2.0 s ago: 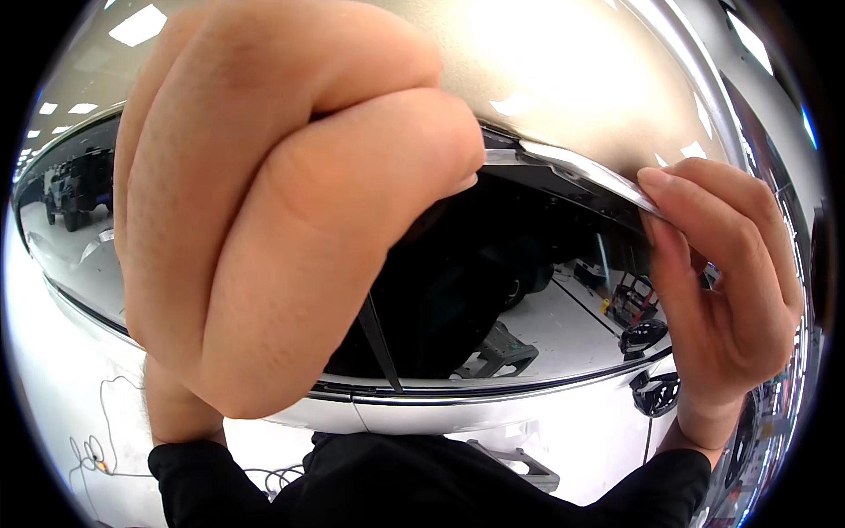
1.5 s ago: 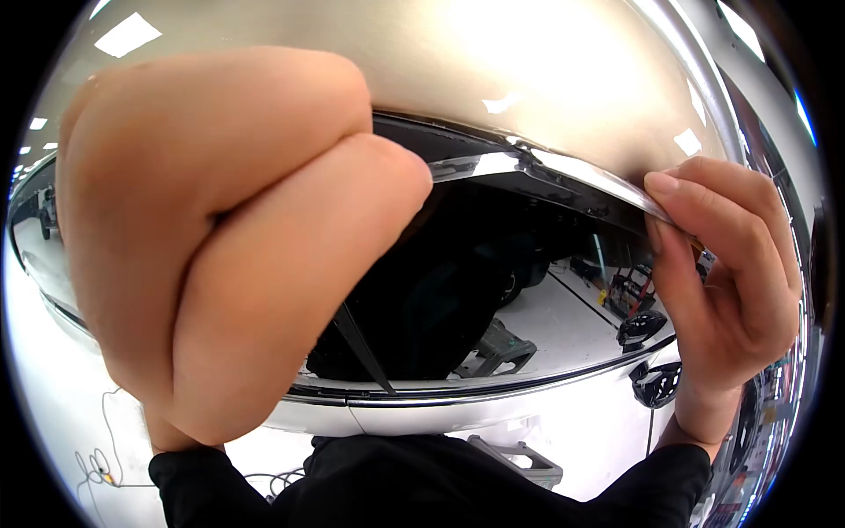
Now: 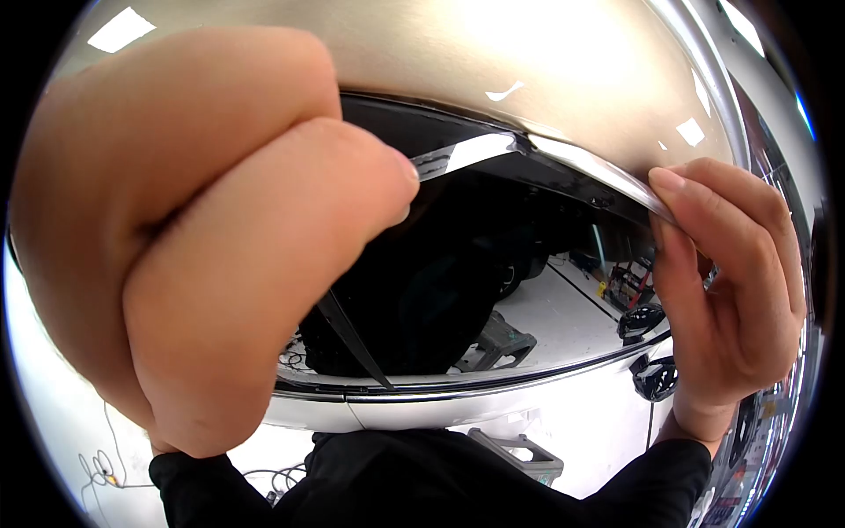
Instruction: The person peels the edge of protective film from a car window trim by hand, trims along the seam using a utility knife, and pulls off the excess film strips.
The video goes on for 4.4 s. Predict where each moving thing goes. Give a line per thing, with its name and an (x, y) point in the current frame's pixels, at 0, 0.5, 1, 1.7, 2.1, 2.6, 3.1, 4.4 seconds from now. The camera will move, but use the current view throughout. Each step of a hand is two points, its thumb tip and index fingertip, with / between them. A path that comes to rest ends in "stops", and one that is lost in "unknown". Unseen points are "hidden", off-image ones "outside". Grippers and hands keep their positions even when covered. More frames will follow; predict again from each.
silver utility knife: (615, 177) (635, 190) (650, 203) (679, 220) (690, 228) (697, 238) (705, 244) (709, 300)
long strip of clear protective film: (462, 154) (464, 168) (455, 177) (426, 188) (405, 188) (411, 191) (423, 187) (669, 253)
left hand: (338, 165)/(342, 161) (314, 161)/(290, 180) (209, 193)/(229, 208) (112, 251)/(108, 223) (88, 280)/(71, 272) (59, 298)/(45, 283) (48, 302)/(38, 287) (636, 308)/(675, 254)
right hand: (675, 218)/(666, 178) (682, 230)/(678, 198) (689, 238)/(688, 213) (705, 245)/(710, 226) (711, 252)/(716, 235) (715, 257)/(719, 243) (720, 261)/(723, 248) (722, 305)/(736, 292)

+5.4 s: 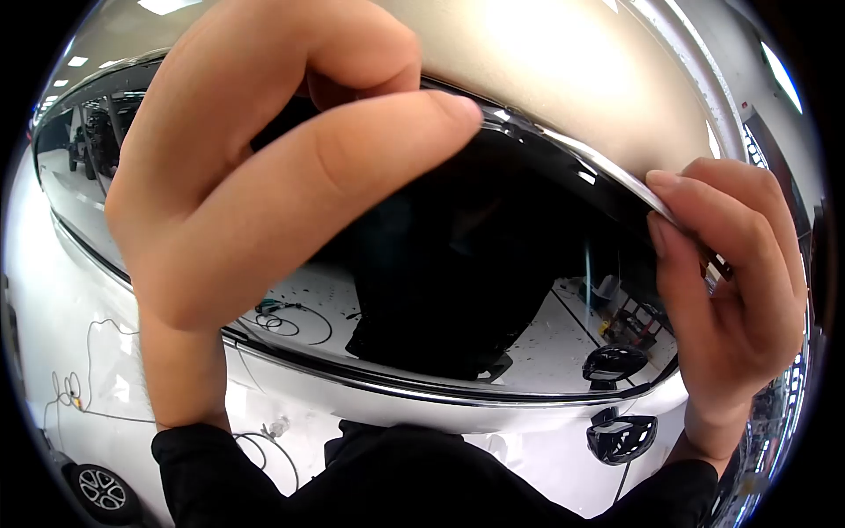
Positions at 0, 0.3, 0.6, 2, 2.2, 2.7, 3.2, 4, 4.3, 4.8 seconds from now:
silver utility knife: (626, 180) (622, 170) (623, 174) (655, 213) (660, 219) (643, 194) (625, 187) (644, 203) (654, 215) (666, 230)
long strip of clear protective film: (491, 117) (500, 120) (497, 118) (487, 128) (489, 129) (456, 115) (507, 127) (498, 134) (501, 143) (510, 157)
left hand: (382, 131)/(442, 99) (365, 132)/(437, 100) (372, 125)/(432, 96) (306, 116)/(340, 110) (314, 114)/(346, 108) (462, 115)/(444, 75) (425, 127)/(440, 99) (431, 149)/(444, 128) (451, 149)/(461, 128) (407, 166)/(409, 136)
right hand: (677, 220)/(667, 187) (673, 212)/(659, 173) (672, 216)/(658, 175) (688, 253)/(685, 220) (692, 258)/(690, 230) (682, 239)/(680, 205) (667, 232)/(662, 191) (689, 251)/(679, 211) (692, 260)/(685, 221) (697, 270)/(695, 236)

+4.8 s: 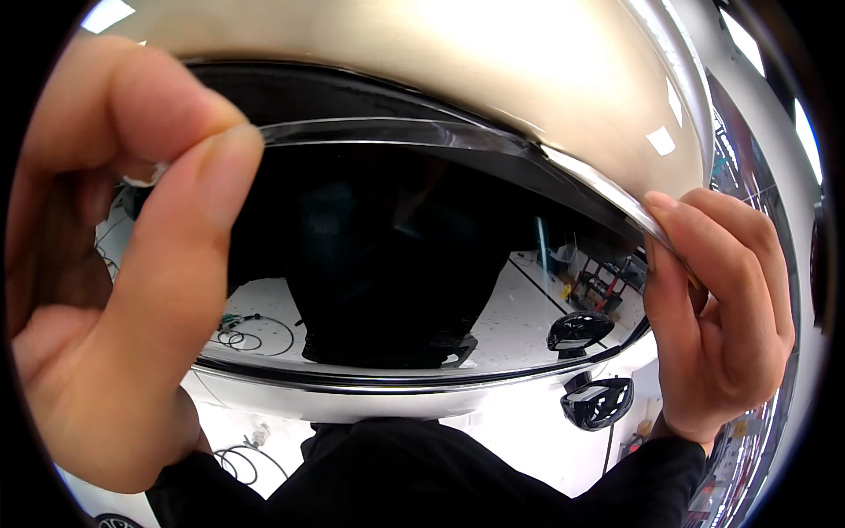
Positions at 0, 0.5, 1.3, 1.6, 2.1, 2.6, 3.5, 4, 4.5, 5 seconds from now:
silver utility knife: (618, 198) (639, 211) (660, 226) (666, 235) (677, 242) (689, 249) (697, 260) stops
long strip of clear protective film: (383, 132) (370, 146) (425, 162) (425, 173) (387, 187) (448, 201) (441, 221) (446, 223) (453, 229) (476, 228)
left hand: (253, 170)/(230, 137) (237, 214)/(187, 173) (114, 189)/(74, 168) (36, 263)/(41, 212) unknown
right hand: (661, 243)/(657, 205) (673, 249)/(675, 224) (695, 263)/(700, 234) (699, 264)/(706, 239) (700, 268)/(710, 248) (710, 272)/(716, 254) (714, 277)/(717, 265) stops

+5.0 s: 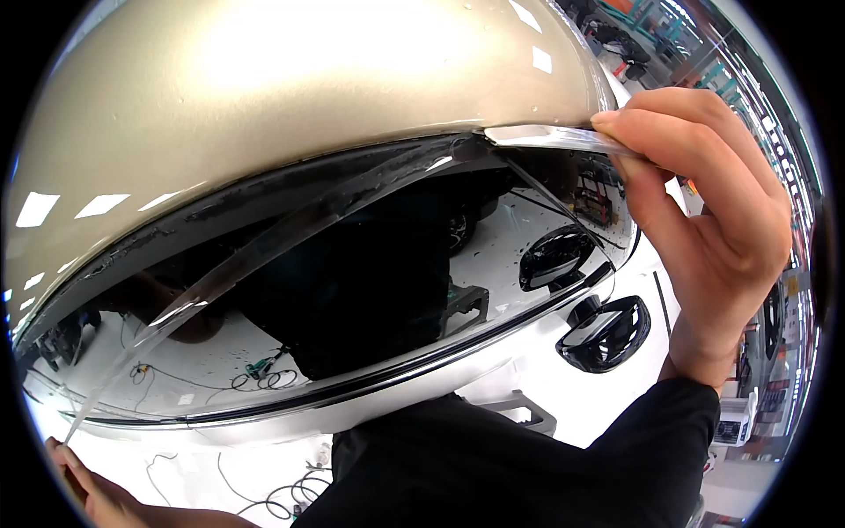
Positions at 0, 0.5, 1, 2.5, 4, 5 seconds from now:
silver utility knife: (568, 139) (658, 221) (759, 202) (575, 111) (563, 137) (582, 139)
long strip of clear protective film: (251, 257) (298, 249) stops
right hand: (623, 154)/(614, 125) (682, 223)/(687, 191) (742, 234)/(750, 192) (628, 126)/(606, 91) (620, 147)/(609, 108) (637, 140)/(631, 106)

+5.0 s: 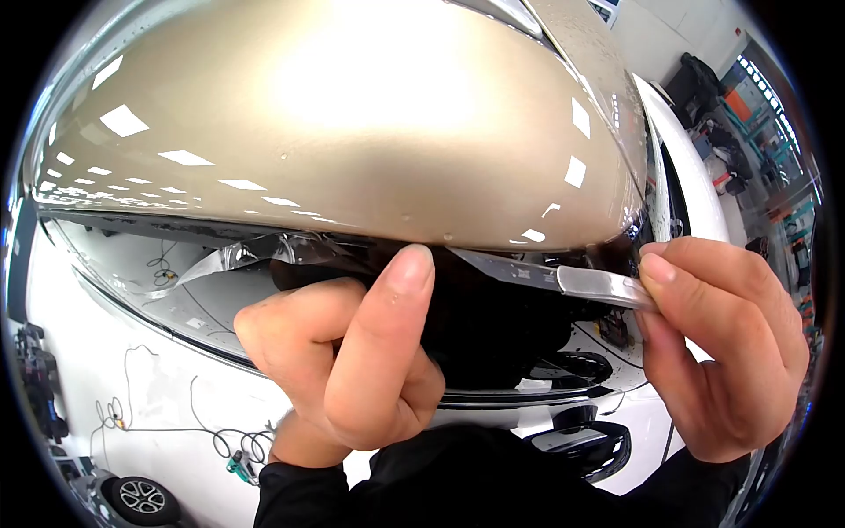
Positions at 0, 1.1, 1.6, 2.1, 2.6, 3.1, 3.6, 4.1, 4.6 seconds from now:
silver utility knife: (584, 282) (626, 276) (630, 263) (635, 251) (641, 233) (644, 222) (643, 206) (650, 188) (650, 184)
left hand: (375, 316)/(394, 247) (415, 317)/(430, 244) (413, 316)/(435, 240) (406, 310)/(427, 230) (402, 299)/(424, 224) (392, 299)/(420, 222) (384, 294)/(410, 216) (374, 282)/(399, 209) (376, 286)/(394, 218)
right hand: (663, 303)/(662, 268) (690, 290)/(691, 252) (696, 274)/(694, 236) (705, 260)/(696, 218) (706, 241)/(698, 203) (708, 224)/(698, 190) (697, 209)/(694, 174) (694, 189)/(693, 157) (692, 179)/(689, 153)

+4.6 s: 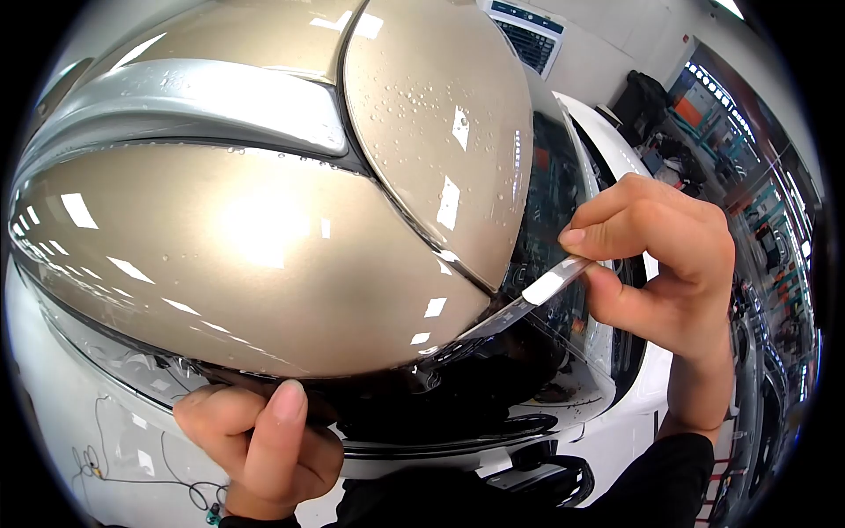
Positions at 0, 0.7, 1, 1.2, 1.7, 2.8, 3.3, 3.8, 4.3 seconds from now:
silver utility knife: (541, 288) (555, 266) (559, 258) (563, 250) (563, 238) (635, 302) (656, 364) (661, 438) (645, 441)
long strip of clear protective film: (169, 364) (169, 364) (169, 364) (169, 364) (169, 364) (169, 364) (162, 386) (156, 406) (152, 423)
left hand: (277, 415)/(273, 381) (276, 416)/(273, 385) (277, 415)/(272, 385) (271, 413)/(263, 382) (264, 414)/(254, 375) (425, 500)/(500, 510) (562, 359)/(566, 353) (588, 387)/(612, 364) (534, 367)/(567, 372)
right hand: (596, 273)/(589, 251) (604, 252)/(594, 228) (609, 242)/(596, 218) (613, 231)/(600, 208) (621, 215)/(606, 193) (690, 281)/(706, 285) (702, 354)/(726, 360) (694, 436)/(730, 417) (670, 467)/(711, 442)

